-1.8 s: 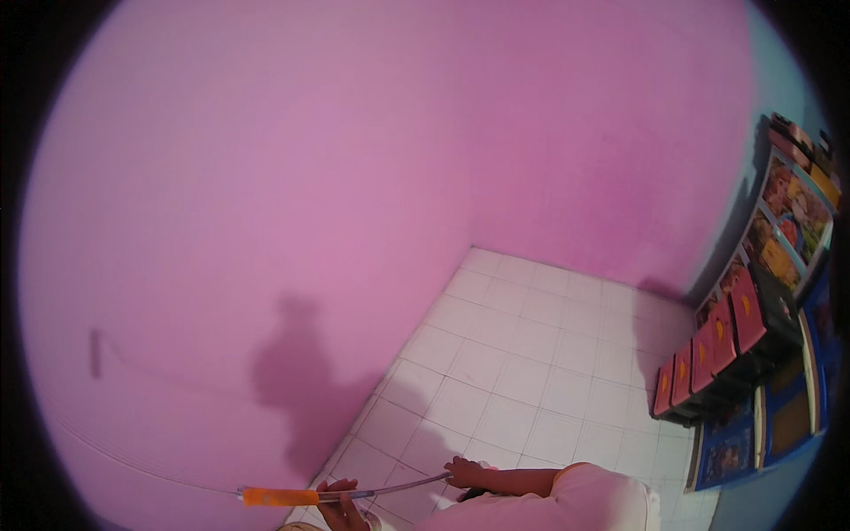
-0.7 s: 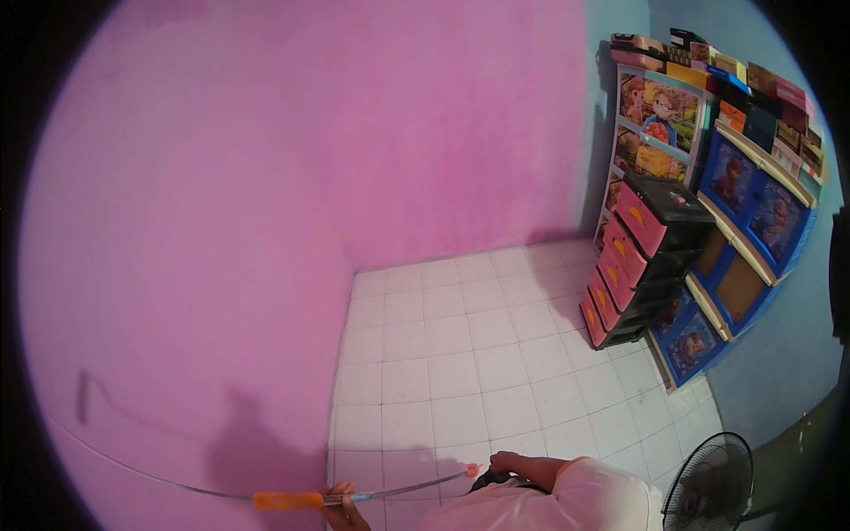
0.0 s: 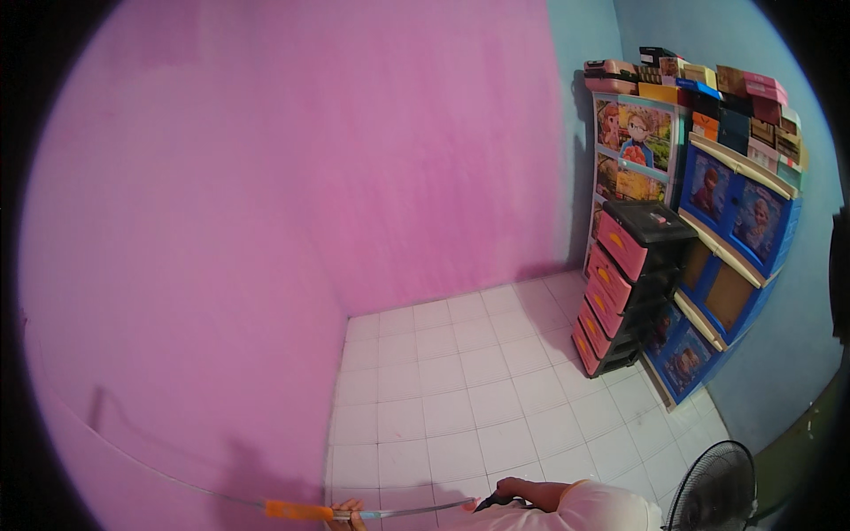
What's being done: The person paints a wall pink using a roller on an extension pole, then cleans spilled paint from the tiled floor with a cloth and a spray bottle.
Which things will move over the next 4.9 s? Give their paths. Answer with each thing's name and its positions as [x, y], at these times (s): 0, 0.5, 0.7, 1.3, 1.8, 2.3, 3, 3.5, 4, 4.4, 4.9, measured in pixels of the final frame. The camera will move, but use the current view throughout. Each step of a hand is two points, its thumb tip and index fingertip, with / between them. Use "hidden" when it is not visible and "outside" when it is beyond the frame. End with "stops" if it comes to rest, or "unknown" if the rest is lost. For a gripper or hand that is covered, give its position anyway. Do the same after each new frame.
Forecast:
paint roller on extension pole: [297, 511] [305, 529] outside outside outside outside outside outside outside outside outside
left hand: [354, 513]/[358, 506] [359, 525]/[348, 520] [361, 530]/[346, 522] outside outside outside outside outside outside outside outside
right hand: [494, 494]/[500, 492] [490, 494]/[495, 493] [490, 493]/[495, 492] [471, 501]/[478, 499] [472, 499]/[478, 497] [470, 506]/[474, 504] [468, 510]/[472, 508] [448, 515]/[431, 505] [437, 527]/[419, 524] [418, 519]/[423, 511] [385, 514]/[386, 506]

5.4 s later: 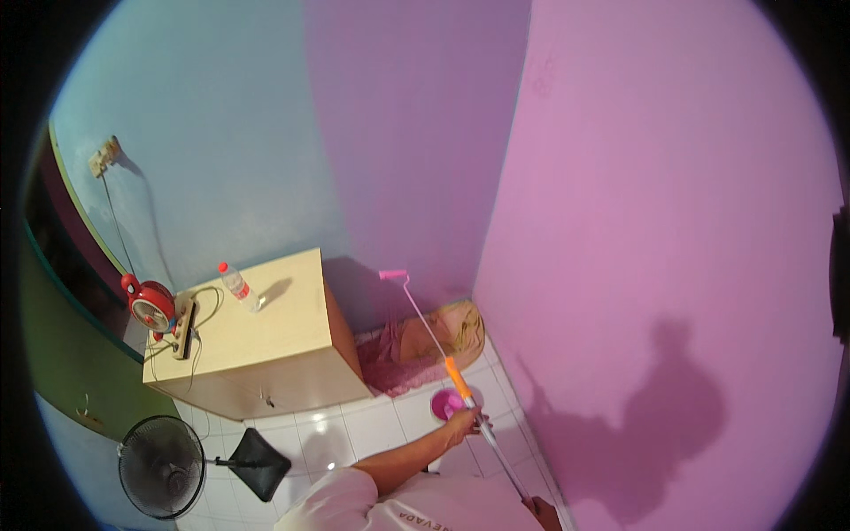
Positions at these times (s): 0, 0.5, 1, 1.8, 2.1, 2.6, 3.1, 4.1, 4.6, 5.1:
paint roller on extension pole: [458, 378] [488, 335] [501, 266] [501, 222] [503, 207] [515, 278] [518, 357] [522, 380] [520, 424] [523, 459]
left hand: [481, 406]/[485, 414] [517, 383]/[514, 380] [537, 336]/[534, 324] [539, 306]/[535, 288] [543, 302]/[539, 283] [542, 354]/[542, 339] [529, 412]/[530, 399] [517, 439]/[513, 429] [425, 453]/[418, 455] [447, 455]/[447, 461]
right hand: [524, 502]/[529, 502] [537, 494]/[538, 491] [540, 486]/[542, 481] [523, 479]/[522, 480] [505, 471]/[507, 472] [516, 460]/[522, 455] [522, 463]/[525, 455] [551, 472]/[556, 470] [574, 483]/[581, 481] [567, 518]/[574, 516]

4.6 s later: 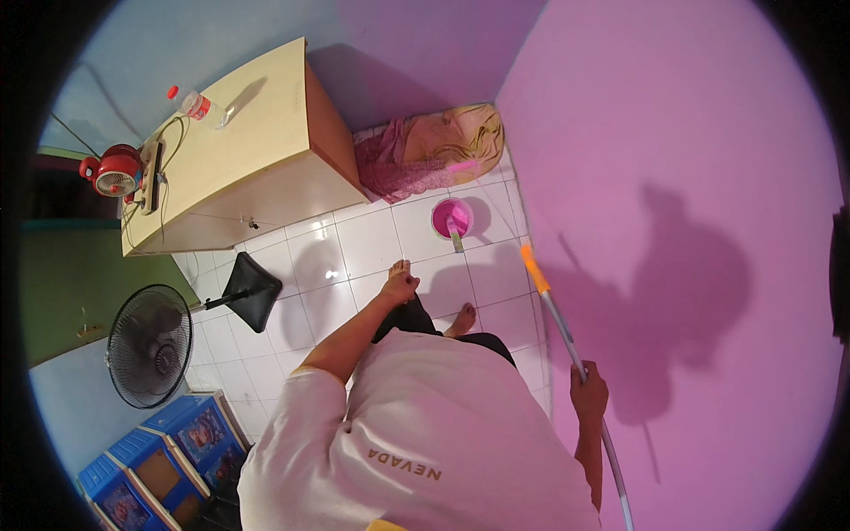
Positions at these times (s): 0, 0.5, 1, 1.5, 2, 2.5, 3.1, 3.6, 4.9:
paint roller on extension pole: [535, 271] [527, 310] [523, 330] [518, 323] [515, 329] [505, 313] [499, 246] [470, 187] [440, 135]
left hand: [419, 280]/[411, 281] [444, 282]/[443, 289] [453, 251]/[455, 262] [458, 252]/[461, 256] [456, 248]/[458, 252] [436, 259]/[436, 264] [386, 274]/[385, 280] [364, 268]/[365, 273] [359, 303]/[364, 310]
right hand: [577, 367]/[584, 367] [558, 404]/[564, 403] [544, 407]/[549, 406] [542, 399]/[547, 397] [540, 400]/[547, 399] [541, 389]/[548, 387] [550, 311]/[556, 305] [533, 201]/[534, 198] [456, 99]/[456, 93]

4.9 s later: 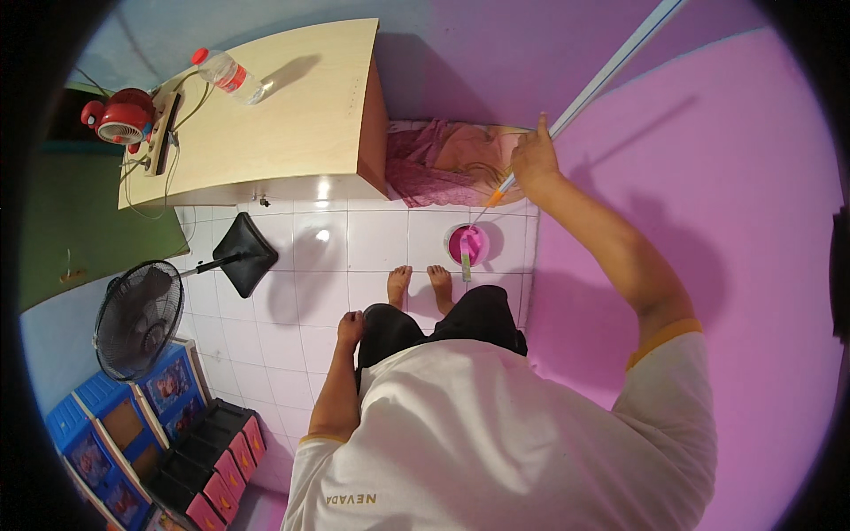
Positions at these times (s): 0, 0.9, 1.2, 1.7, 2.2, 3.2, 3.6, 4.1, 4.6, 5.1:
paint roller on extension pole: [498, 195] [499, 194] [500, 203] [527, 250] [541, 255] [538, 258] hidden hidden hidden hidden
left hand: [359, 310]/[361, 315] [369, 332]/[372, 336] [372, 327]/[373, 329] [372, 314]/[370, 319] [373, 295]/[371, 298] [381, 306]/[378, 307] [404, 378]/[408, 380] [470, 385]/[478, 383] [401, 387]/[407, 385] [350, 370]/[358, 371]
right hand: [529, 165]/[530, 154] [528, 155]/[528, 153] [533, 175]/[535, 175] [582, 278]/[581, 267] [599, 287]/[598, 278] [557, 285]/[555, 266] [506, 265]/[502, 255] [402, 225]/[399, 218] [364, 278]/[364, 268] [448, 255]/[455, 250]

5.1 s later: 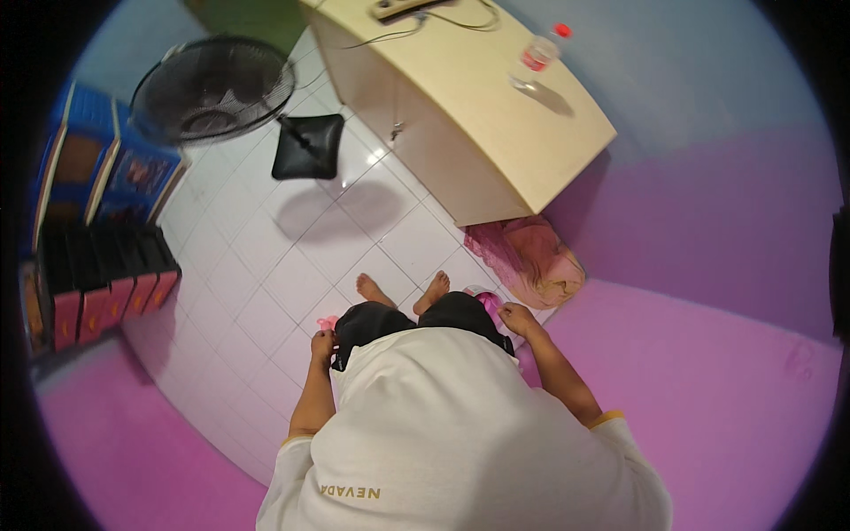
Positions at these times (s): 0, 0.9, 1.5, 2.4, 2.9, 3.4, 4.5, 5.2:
pink and yellow cloth: [529, 260] [529, 260] [480, 262] [417, 259] [331, 267] [282, 236] [226, 255] [221, 290]
left hand: [329, 326]/[333, 332] [353, 254]/[351, 261] [345, 286]/[346, 295] [355, 370]/[362, 371] [347, 373]/[354, 371] [329, 364]/[337, 360] [321, 345]/[331, 341] [319, 342]/[328, 338]
right hand: [497, 310]/[500, 310] [484, 367]/[482, 367] [499, 331]/[497, 334] [440, 225]/[442, 222] [360, 234]/[363, 229] [300, 195]/[303, 193] [224, 226]/[227, 221] [212, 222]/[215, 218]

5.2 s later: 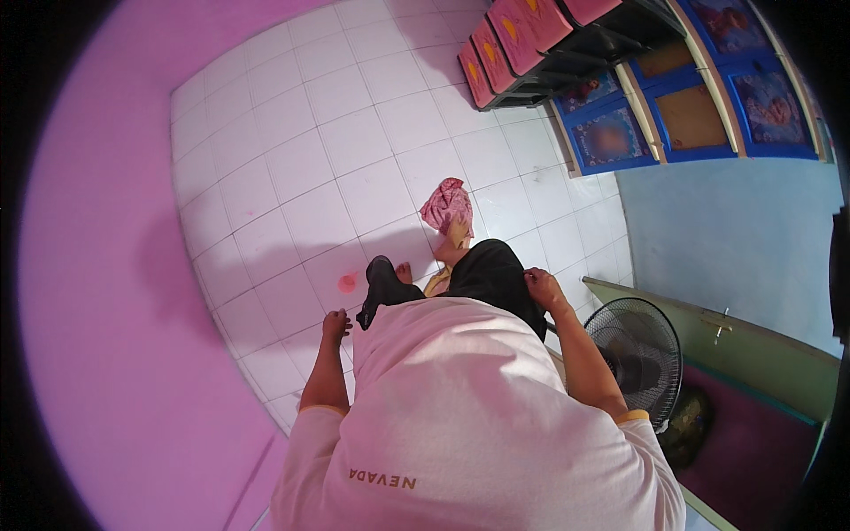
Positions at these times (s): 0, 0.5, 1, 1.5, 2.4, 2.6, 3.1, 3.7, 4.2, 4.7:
pink and yellow cloth: [448, 212] [451, 216] [466, 208] [444, 206] [447, 221] [429, 225] [395, 241] [389, 256] [404, 231] [414, 235]
left hand: [345, 308]/[345, 314] [350, 287]/[352, 293] [343, 292]/[344, 298] [347, 296]/[346, 302] [349, 311]/[350, 318] [345, 325]/[347, 332] [350, 323]/[354, 328] [347, 340]/[352, 345] [347, 315]/[350, 320] [345, 325]/[348, 331]
right hand: [526, 275]/[525, 273] [528, 290]/[527, 292] [532, 277]/[533, 280] [512, 268]/[512, 270] [507, 261]/[509, 262] [501, 282]/[503, 282] [488, 295]/[489, 295] [487, 283]/[489, 284] [499, 289]/[501, 290] [497, 292]/[498, 292]

